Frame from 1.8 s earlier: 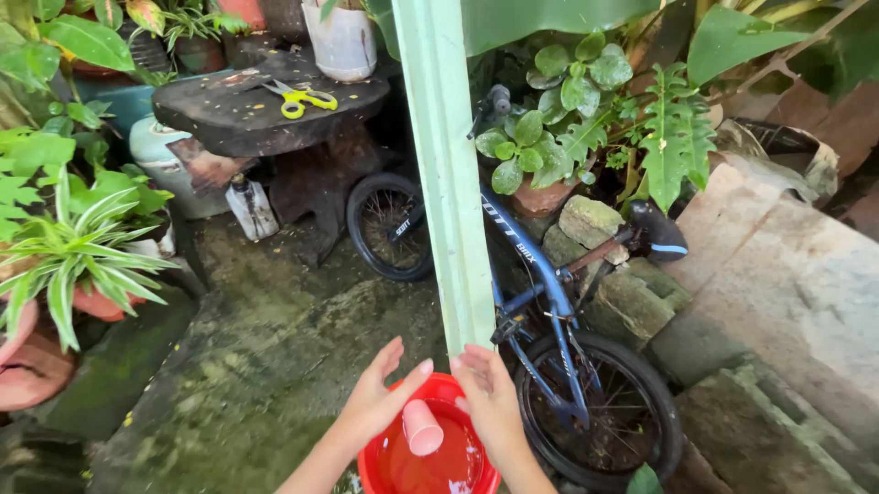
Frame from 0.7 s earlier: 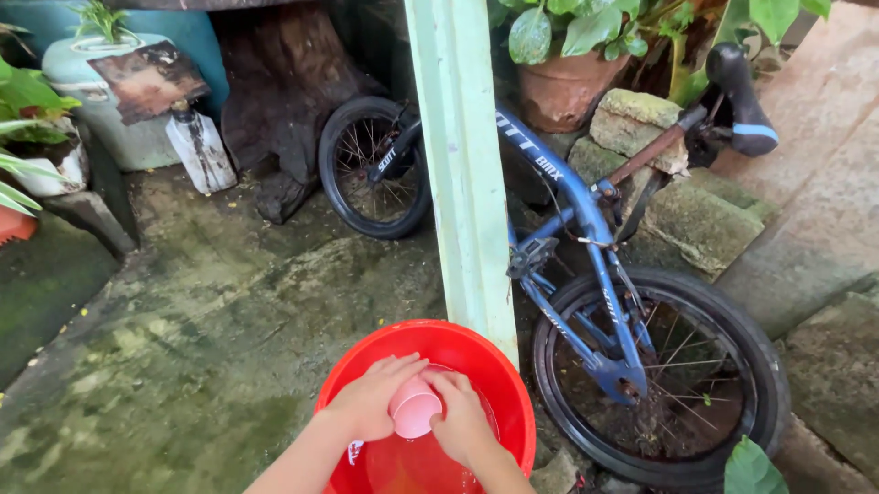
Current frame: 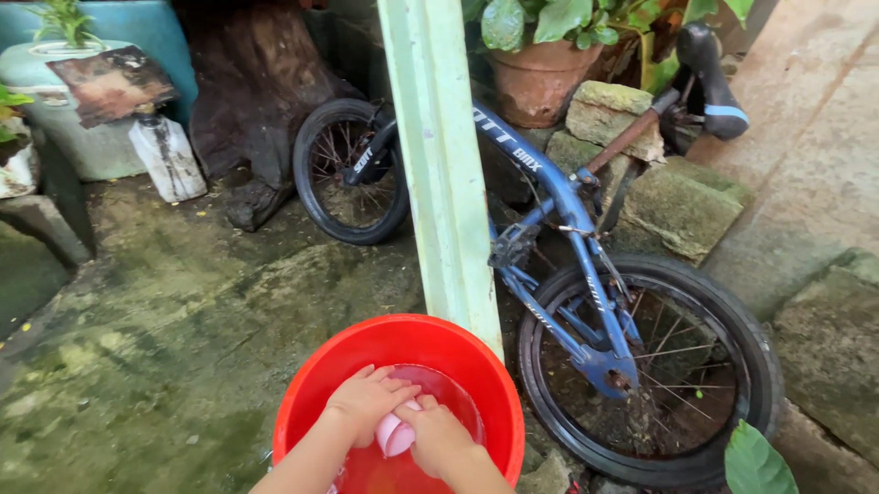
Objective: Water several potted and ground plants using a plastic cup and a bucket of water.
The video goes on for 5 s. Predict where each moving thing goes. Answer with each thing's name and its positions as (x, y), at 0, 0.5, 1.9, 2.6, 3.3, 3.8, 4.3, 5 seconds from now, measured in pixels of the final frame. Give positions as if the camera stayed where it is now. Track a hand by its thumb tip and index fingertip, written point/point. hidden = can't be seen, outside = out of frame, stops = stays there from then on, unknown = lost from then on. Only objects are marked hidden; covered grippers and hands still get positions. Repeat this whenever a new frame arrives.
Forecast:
pink plastic cup: (397, 432) (403, 441) (422, 391) (634, 378) outside outside outside outside
left hand: (368, 430)/(414, 387) (385, 472)/(419, 377) (436, 399)/(424, 344) (643, 383)/(618, 320) outside outside outside outside
right hand: (421, 441)/(391, 408) (408, 422)/(399, 404) (436, 393)/(425, 372) (643, 420)/(678, 333) outside outside outside outside

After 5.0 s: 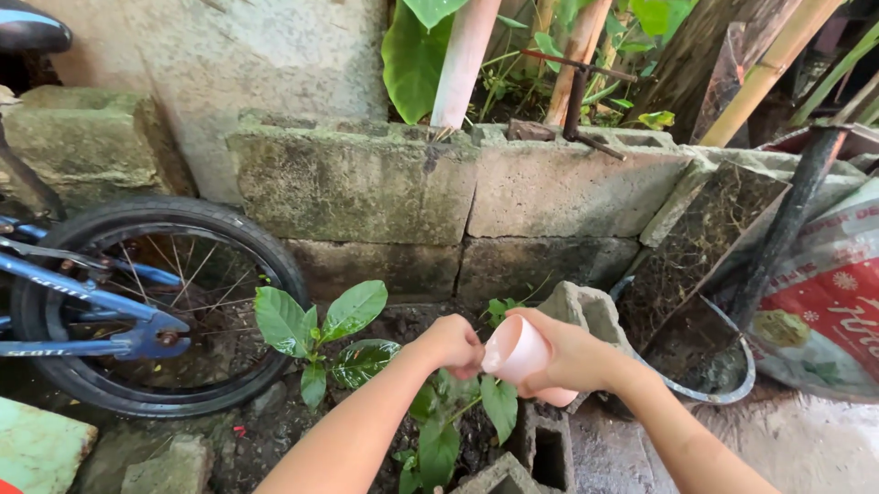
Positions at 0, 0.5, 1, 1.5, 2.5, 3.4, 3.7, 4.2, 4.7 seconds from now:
pink plastic cup: (525, 357) (496, 324) (388, 301) (270, 277) outside outside outside outside outside
left hand: (479, 359)/(479, 364) (455, 319)/(464, 317) (351, 314)/(361, 310) (238, 255)/(254, 225) outside outside outside outside outside
right hand: (525, 393)/(506, 314) (491, 358)/(480, 275) (377, 335)/(363, 253) (247, 295)/(271, 215) outside outside outside outside outside

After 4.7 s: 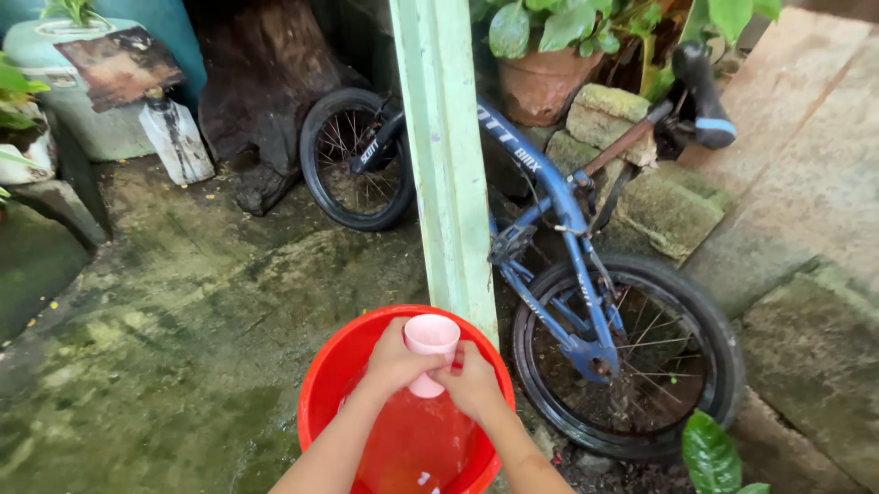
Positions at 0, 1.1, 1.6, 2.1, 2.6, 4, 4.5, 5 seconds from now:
pink plastic cup: (430, 353) outside outside outside outside outside outside outside
left hand: (445, 359)/(421, 324) outside outside outside outside outside outside outside
right hand: (430, 372)/(447, 348) outside outside outside outside outside outside outside

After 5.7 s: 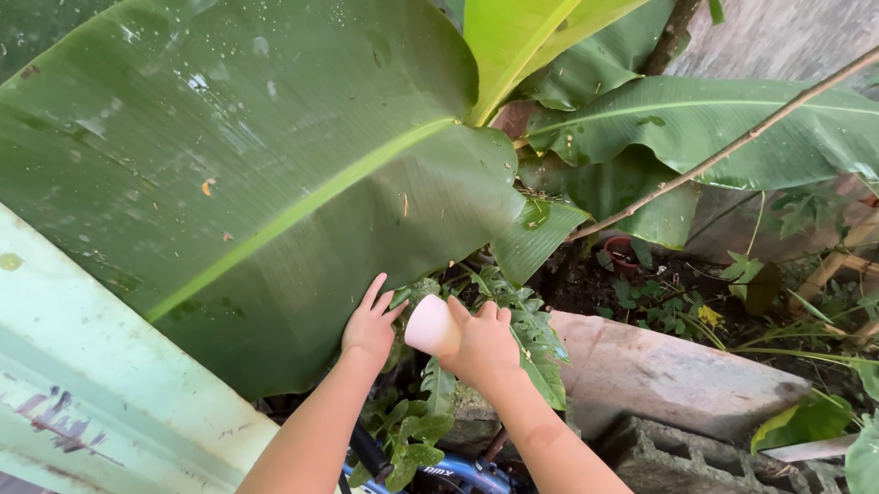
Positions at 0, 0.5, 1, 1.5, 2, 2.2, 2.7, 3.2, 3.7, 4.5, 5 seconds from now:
pink plastic cup: (435, 328) (444, 333) (495, 380) outside outside outside outside outside outside outside outside
left hand: (375, 347)/(376, 336) (388, 354)/(389, 342) (438, 389)/(445, 383) (504, 485)/(485, 407) outside outside outside outside outside outside outside
right hand: (446, 363)/(454, 295) (444, 370)/(473, 313) (477, 422)/(528, 366) outside/(590, 473) outside outside outside outside outside outside outside

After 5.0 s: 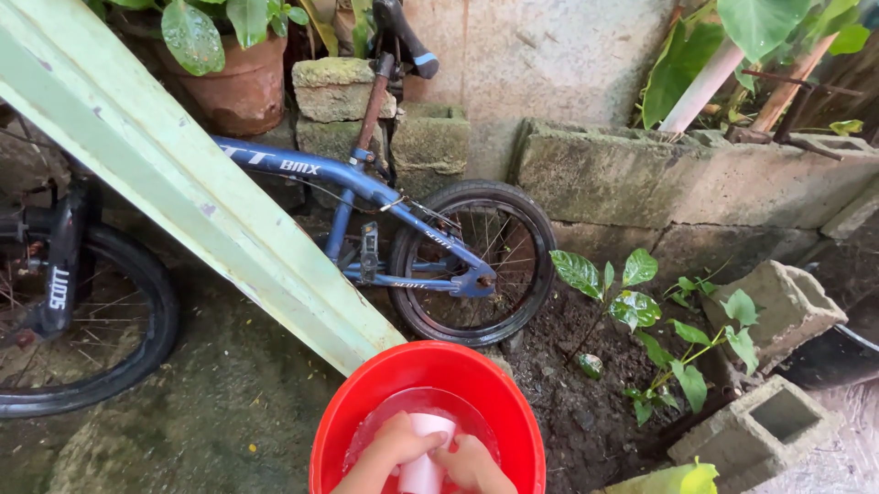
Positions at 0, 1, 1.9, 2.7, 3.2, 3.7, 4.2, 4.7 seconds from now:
pink plastic cup: (424, 450) (435, 447) (451, 416) (462, 321) (446, 149) outside hidden hidden
left hand: (445, 434)/(415, 425) (454, 441)/(408, 403) (465, 428)/(426, 385) (479, 343)/(439, 288) (479, 171)/(413, 106) outside unknown
right hand: (433, 449)/(444, 449) (439, 451)/(452, 439) (434, 438)/(471, 406) (445, 351)/(488, 318) (418, 189)/(477, 161) outside unknown

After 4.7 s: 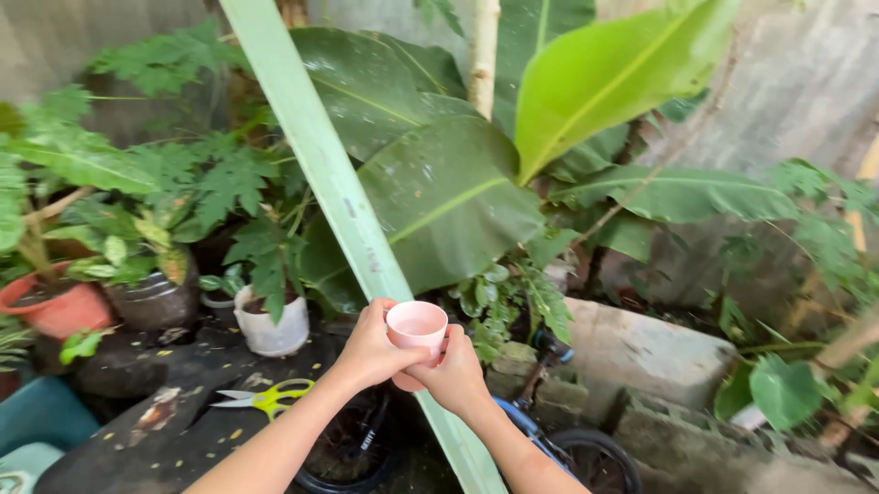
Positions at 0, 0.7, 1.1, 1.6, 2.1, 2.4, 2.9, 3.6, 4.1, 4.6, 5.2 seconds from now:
pink plastic cup: (415, 336) (267, 331) (215, 319) (235, 295) (230, 296) (228, 300) (224, 298) (229, 272) (233, 268) (243, 265) (243, 282)
left hand: (425, 355)/(397, 308) (271, 347)/(241, 303) (226, 328)/(189, 293) (240, 299)/(212, 275) (245, 299)/(213, 276) (242, 301)/(210, 277) (240, 298)/(210, 273) (243, 271)/(214, 248) (244, 272)/(227, 244) (250, 269)/(245, 241) (249, 289)/(253, 258)
right hand: (400, 366)/(436, 333) (260, 364)/(294, 319) (204, 361)/(235, 304) (229, 316)/(253, 281) (221, 314)/(244, 294) (217, 308)/(233, 304) (223, 328)/(234, 304) (260, 263)/(258, 255) (278, 283)/(272, 270) (286, 291)/(298, 255) (282, 293)/(279, 275)

